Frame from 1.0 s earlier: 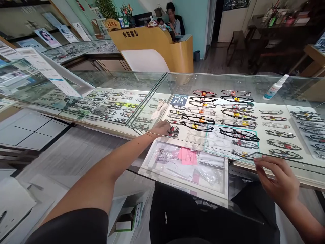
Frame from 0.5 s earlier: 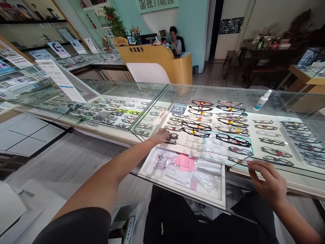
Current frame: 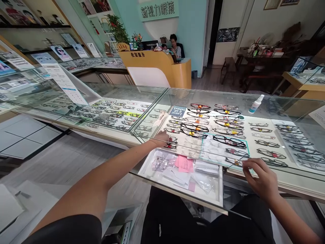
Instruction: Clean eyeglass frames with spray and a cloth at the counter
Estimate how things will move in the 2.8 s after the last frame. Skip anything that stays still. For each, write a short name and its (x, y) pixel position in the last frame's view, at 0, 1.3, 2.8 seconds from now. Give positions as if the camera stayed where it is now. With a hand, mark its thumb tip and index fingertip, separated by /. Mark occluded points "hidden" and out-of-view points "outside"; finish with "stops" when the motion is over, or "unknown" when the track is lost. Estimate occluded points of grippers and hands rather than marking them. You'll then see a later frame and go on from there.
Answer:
two black eyeglasses with red tags: hidden (187, 155) (167, 125)

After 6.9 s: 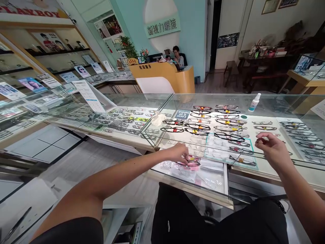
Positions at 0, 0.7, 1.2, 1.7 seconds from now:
thin-framed eyeglasses with yellow tag: (190, 161) (181, 110) stops
left hand: (187, 165)/(186, 161) (182, 114)/(178, 114) (178, 117)/(176, 116) (178, 116)/(177, 117)

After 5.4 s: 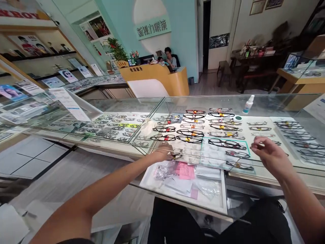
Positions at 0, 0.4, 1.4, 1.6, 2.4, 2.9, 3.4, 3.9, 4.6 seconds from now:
dark-framed eyeglasses with yellow tag: (175, 155) (185, 178) (174, 110) stops
white drawer with plastic bags and pink paper: (184, 181) (184, 181) (184, 181) (184, 181) (181, 180) (181, 177) (184, 168) stops
hinged glass display case door: (183, 198) (183, 198) (183, 198) (183, 198) (176, 193) (181, 169) (185, 158) (185, 157) (182, 158)
left hand: (175, 158)/(174, 155) (184, 187)/(179, 184) (173, 113)/(172, 113) (172, 113)/(172, 113) (162, 195)/(180, 190) (170, 180)/(175, 181) (182, 176)/(185, 166) (185, 173)/(187, 165) (195, 194)/(196, 194)
right hand: (252, 149)/(256, 144) (251, 152)/(256, 144) (252, 152)/(256, 151) (251, 152)/(257, 150) (258, 161)/(261, 148) (231, 190)/(239, 171) (216, 197)/(227, 180) (208, 192)/(219, 179) (194, 197)/(204, 194)

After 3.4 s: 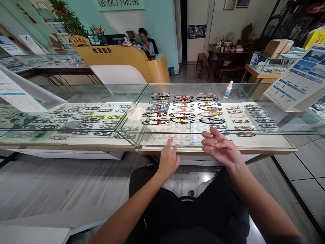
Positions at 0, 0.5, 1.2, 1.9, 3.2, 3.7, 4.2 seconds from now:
left hand: (177, 154)/(179, 145) (180, 151)/(180, 144) (193, 161)/(193, 162) (188, 163)/(190, 165) (201, 178)/(199, 181) unknown
right hand: (215, 148)/(220, 138) (208, 148)/(214, 140) (193, 161)/(200, 160) (189, 165)/(195, 164) (236, 139)/(239, 140) (240, 113)/(239, 115) (238, 113)/(238, 116)

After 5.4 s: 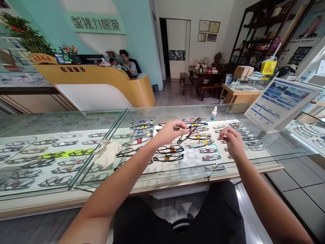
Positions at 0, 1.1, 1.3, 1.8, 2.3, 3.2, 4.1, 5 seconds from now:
black eyeglasses with reddish temple accents: (190, 129) (177, 124) (178, 124) (174, 120) (172, 119) (178, 122) (171, 118) (187, 117)
left hand: (191, 132)/(187, 133) (178, 125)/(175, 128) (179, 125)/(176, 128) (172, 120)/(171, 123) (168, 119)/(167, 123) (179, 125)/(175, 127) (172, 121)/(169, 123) (112, 144)/(104, 142)
right hand: (222, 132)/(222, 136) (179, 128)/(182, 124) (177, 129)/(182, 125) (182, 122)/(184, 125) (193, 117)/(199, 121) (178, 123)/(180, 125) (179, 126)/(180, 126) (181, 125)/(181, 124)

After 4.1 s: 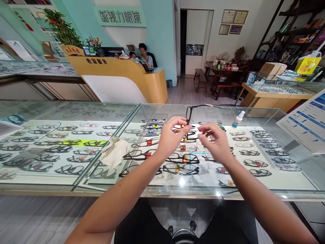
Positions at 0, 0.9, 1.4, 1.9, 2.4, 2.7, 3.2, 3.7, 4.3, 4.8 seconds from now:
small white spray bottle with blue label: (238, 119) (238, 119) (238, 119) (238, 119) (238, 119) (240, 117) (231, 94) (113, 129) (116, 139) (117, 138)
cream cleaning cloth: (115, 152) (114, 157) (104, 135) (188, 125) (224, 124) (231, 125) (230, 115) (98, 152) (90, 162) (68, 166)
black eyeglasses with reddish temple accents: (189, 122) (209, 122) (211, 121) (208, 124) (277, 106) (288, 106) (291, 107) (264, 109) (255, 112) (255, 112)
left hand: (192, 126)/(186, 128) (121, 143)/(113, 139) (105, 128)/(100, 130) (185, 112)/(178, 115) (221, 108)/(226, 107) (246, 123)/(235, 114) (236, 94)/(231, 98) (125, 128)/(118, 130) (122, 140)/(116, 140) (85, 146)/(71, 150)
right hand: (199, 134)/(200, 134) (202, 132)/(201, 130) (207, 129)/(203, 128) (205, 131)/(199, 131) (271, 103)/(264, 102) (277, 104)/(270, 102) (279, 105)/(273, 107) (261, 110)/(261, 111) (255, 113)/(255, 114) (255, 111)/(254, 114)

